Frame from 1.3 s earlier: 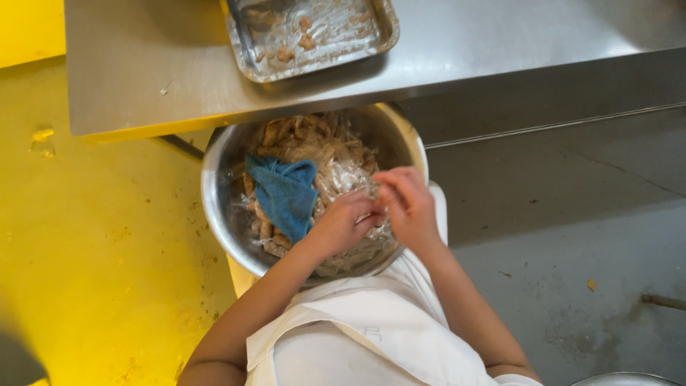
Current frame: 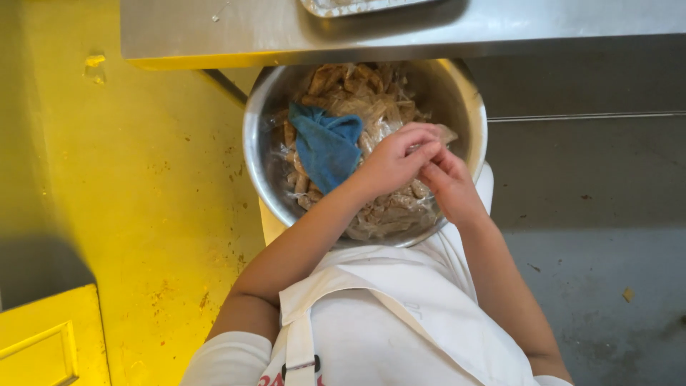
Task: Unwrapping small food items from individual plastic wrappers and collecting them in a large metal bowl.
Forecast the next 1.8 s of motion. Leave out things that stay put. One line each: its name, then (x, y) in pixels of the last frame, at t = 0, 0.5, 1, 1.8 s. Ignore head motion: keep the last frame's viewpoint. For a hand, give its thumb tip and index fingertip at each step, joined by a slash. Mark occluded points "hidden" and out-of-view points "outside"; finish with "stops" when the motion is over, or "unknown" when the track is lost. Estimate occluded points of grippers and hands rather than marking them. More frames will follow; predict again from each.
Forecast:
food stick in clear plastic wrapper: (437, 144) (422, 119) (400, 140) (447, 115)
left hand: (437, 151)/(441, 147) (414, 119)/(420, 143) (248, 2)/(229, 0) (345, 72)/(350, 71)
right hand: (424, 161)/(420, 155) (407, 153)/(399, 128) (408, 168)/(399, 176) (431, 124)/(426, 120)

